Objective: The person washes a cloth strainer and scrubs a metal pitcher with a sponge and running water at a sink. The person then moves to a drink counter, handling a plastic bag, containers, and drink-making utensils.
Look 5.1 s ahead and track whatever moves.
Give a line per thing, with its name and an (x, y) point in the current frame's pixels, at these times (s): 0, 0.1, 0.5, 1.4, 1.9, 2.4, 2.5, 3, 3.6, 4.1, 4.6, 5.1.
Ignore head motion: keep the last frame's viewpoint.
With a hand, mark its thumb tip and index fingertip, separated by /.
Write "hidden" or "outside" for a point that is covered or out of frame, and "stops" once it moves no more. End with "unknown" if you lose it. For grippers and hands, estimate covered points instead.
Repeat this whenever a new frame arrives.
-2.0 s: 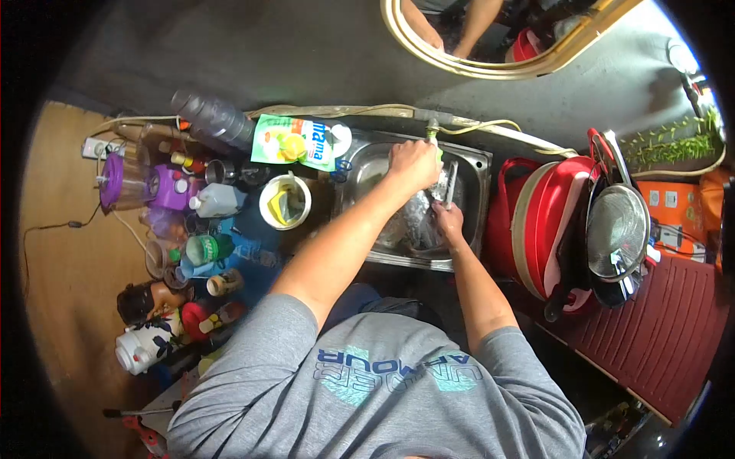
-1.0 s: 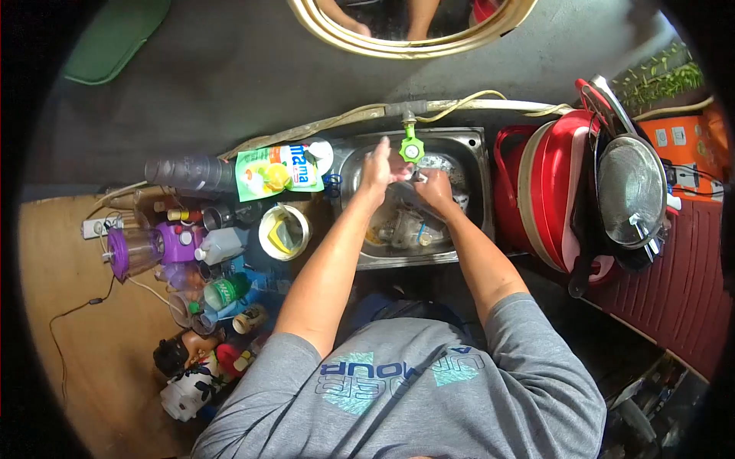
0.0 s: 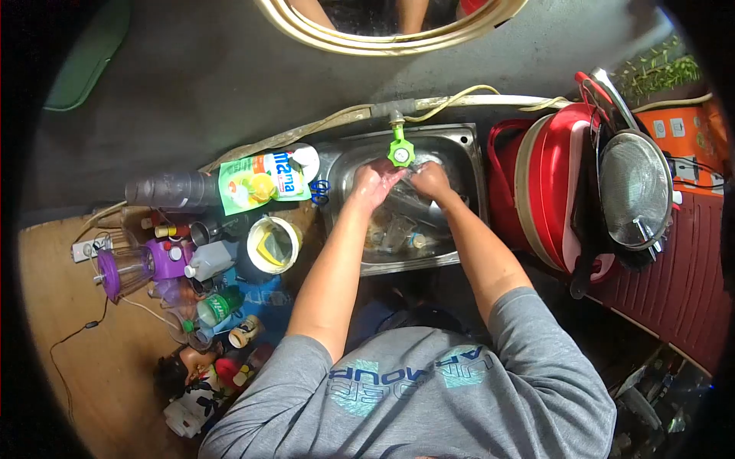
tall metal pitcher with long spout: (427, 189) (429, 190) (427, 187) (415, 193) (385, 198) (377, 197) (383, 199) (425, 189) (436, 197) (430, 206) (435, 196) (429, 199)
left hand: (387, 157)/(394, 153) (390, 156)/(397, 153) (389, 157)/(390, 156) (366, 182)/(369, 179) (347, 209)/(348, 205) (383, 217)/(382, 211) (402, 214)/(401, 206) (394, 184)/(394, 181) (418, 156)/(423, 161) (425, 166)/(425, 178) (411, 190)/(410, 190) (438, 204)/(436, 202)
right hand: (411, 174)/(418, 174) (407, 169)/(415, 171) (394, 176)/(408, 169) (402, 182)/(408, 171) (387, 200)/(384, 186) (386, 198)/(389, 189) (396, 189)/(402, 188) (452, 184)/(453, 187) (447, 215)/(448, 223) (432, 227)/(437, 233) (446, 208)/(451, 214) (450, 205)/(454, 213)

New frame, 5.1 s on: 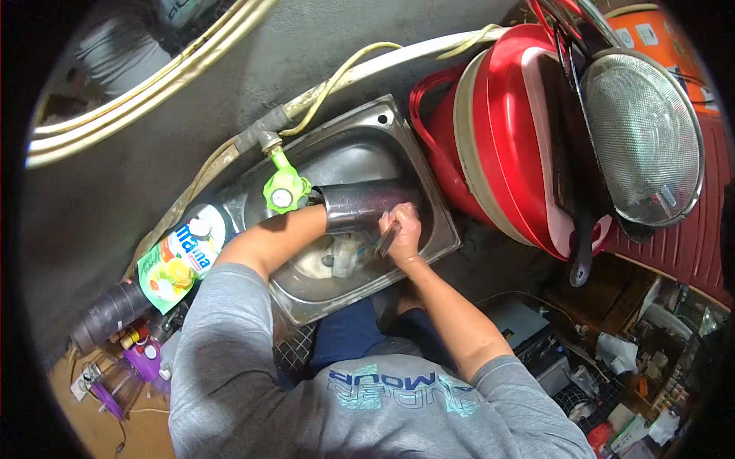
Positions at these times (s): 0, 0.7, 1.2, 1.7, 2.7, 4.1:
tall metal pitcher with long spout: (365, 204) (372, 227) (363, 239) (360, 210) (359, 205) (357, 204)
left hand: (381, 202)/(378, 199) (314, 220)/(319, 218) (342, 242)/(336, 234) (334, 204)/(329, 199) (328, 184)/(335, 182) (312, 189)/(329, 189)
right hand: (388, 209)/(396, 217) (354, 235)/(357, 226) (316, 257)/(318, 243) (382, 214)/(393, 225) (387, 211)/(391, 208) (390, 219)/(390, 221)

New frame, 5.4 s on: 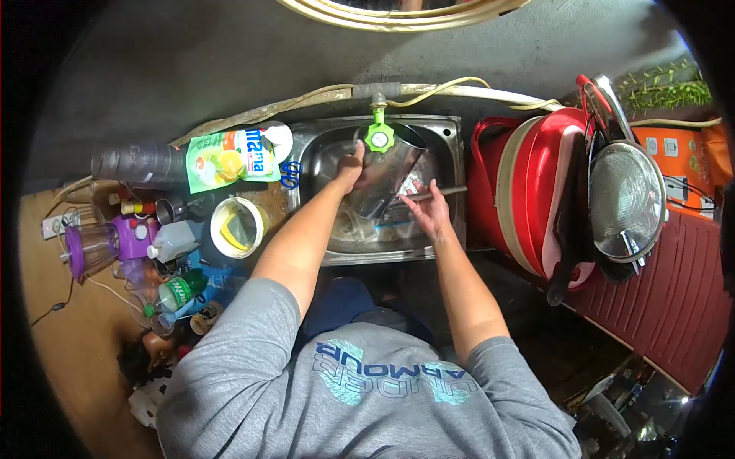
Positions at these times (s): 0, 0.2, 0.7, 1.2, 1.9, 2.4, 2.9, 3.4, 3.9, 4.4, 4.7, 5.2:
tall metal pitcher with long spout: (385, 174) (363, 175) (360, 182) (349, 197) (356, 225) (340, 234) (348, 207) (374, 185) (414, 183) (408, 185) (408, 190) (382, 184)
left hand: (361, 141)/(364, 160) (336, 143)/(348, 160) (334, 191)/(325, 192) (364, 207)/(348, 205) (403, 217)/(395, 212) (376, 221)/(352, 213) (365, 194)/(341, 200) (345, 187)/(335, 182) (363, 152)/(368, 147) (373, 128)/(394, 148) (381, 138)/(383, 152) (370, 155)/(364, 154)
right hand: (434, 177)/(420, 179) (419, 167)/(409, 170) (396, 152)/(392, 153) (409, 165)/(403, 165) (399, 184)/(389, 184) (376, 143)/(375, 146) (392, 146)/(387, 153) (432, 151)/(427, 162) (456, 173)/(450, 189) (424, 191)/(434, 191) (406, 205)/(410, 192) (409, 186)/(409, 176)

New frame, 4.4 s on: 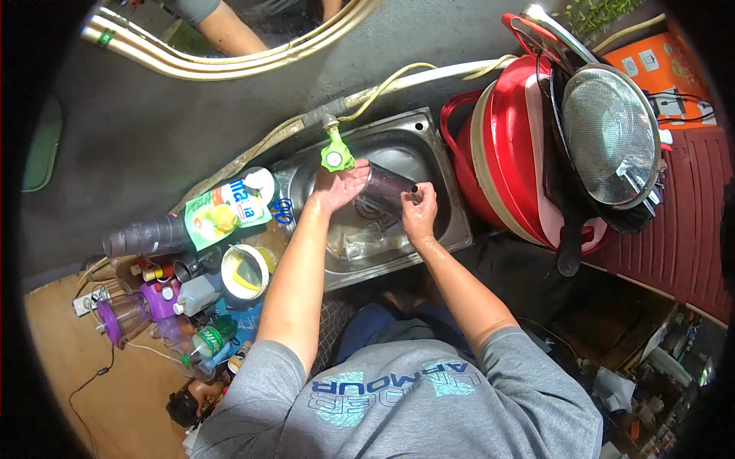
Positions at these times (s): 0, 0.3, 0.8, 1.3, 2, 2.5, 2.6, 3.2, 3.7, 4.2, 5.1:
tall metal pitcher with long spout: (387, 192) (387, 196) (364, 197) (391, 198) (383, 198) (388, 217) (395, 229) (403, 230) (344, 239) (330, 263) (346, 232)
left hand: (337, 147)/(366, 159) (350, 154)/(357, 166) (344, 174)/(340, 174) (368, 166)/(372, 166) (336, 139)/(323, 161) (338, 197)/(339, 197) (368, 221)/(371, 215) (426, 219)/(428, 219) (279, 243)/(300, 231) (389, 242)/(369, 246) (320, 180)/(320, 202)
right hand: (404, 192)/(414, 189) (390, 211)/(390, 197) (390, 192)/(387, 182) (414, 196)/(409, 188) (407, 204)/(404, 194) (425, 222)/(421, 215) (433, 232)/(432, 225) (446, 205)/(443, 201) (424, 222)/(440, 205) (392, 204)/(384, 207) (368, 181)/(357, 186)

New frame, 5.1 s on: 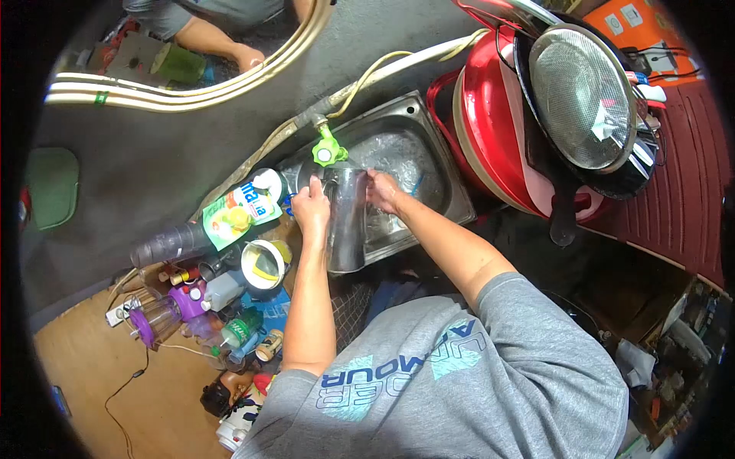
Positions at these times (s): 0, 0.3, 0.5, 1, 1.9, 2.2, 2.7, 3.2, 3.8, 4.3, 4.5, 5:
tall metal pitcher with long spout: (347, 218) (358, 201) (361, 198) (362, 200) (350, 205) (344, 207) (331, 241) (354, 241) (347, 240) hidden hidden hidden
left hand: (317, 174)/(320, 194) (318, 179)/(324, 184) (322, 184)/(325, 183) (338, 184)/(338, 183) (344, 198)/(342, 192) (341, 200)/(340, 193) (363, 239)/(348, 230) (416, 235)/(414, 229) (411, 246)/(407, 231) (513, 301)/(510, 286) (580, 261)/(578, 249) (657, 248)/(655, 239)
right hand: (366, 168)/(356, 174) (368, 150)/(360, 151) (359, 152)/(354, 148) (337, 126)/(342, 123) (320, 156)/(322, 150) (313, 162)/(324, 145) (399, 167)/(403, 167) (494, 321)/(495, 319) (518, 361)/(514, 362) (556, 326)/(553, 325) (600, 315)/(597, 313) (672, 319)/(671, 321)

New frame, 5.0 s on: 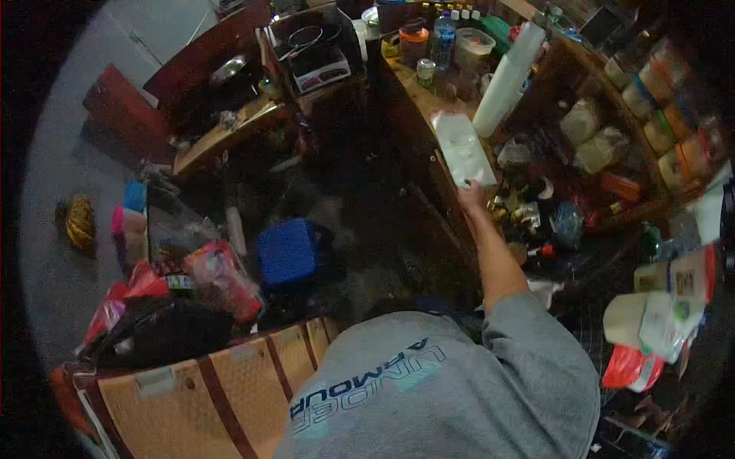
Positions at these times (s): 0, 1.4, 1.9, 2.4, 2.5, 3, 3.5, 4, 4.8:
tall metal pitcher with long spout: hidden hidden hidden hidden hidden (327, 113) (385, 38) (433, 56) (432, 37)
flat pack of clear plastic bags: (462, 149) (418, 102) (461, 157) (454, 144) (454, 145) (450, 123) (464, 132) (477, 164) (476, 115)
left hand: (318, 332)/(312, 326) (282, 187)/(279, 187) (285, 180)/(282, 179) (285, 181)/(281, 179) (284, 183)/(280, 181) (309, 132)/(300, 128) (366, 56)/(361, 55) (419, 70)/(417, 67) (417, 26)/(416, 21)
right hand: (458, 186)/(466, 180) (428, 98)/(433, 97) (462, 161)/(464, 161) (455, 136)/(475, 148) (446, 128)/(471, 138) (422, 121)/(448, 112) (456, 133)/(463, 138) (462, 168)/(467, 178) (414, 13)/(427, 14)

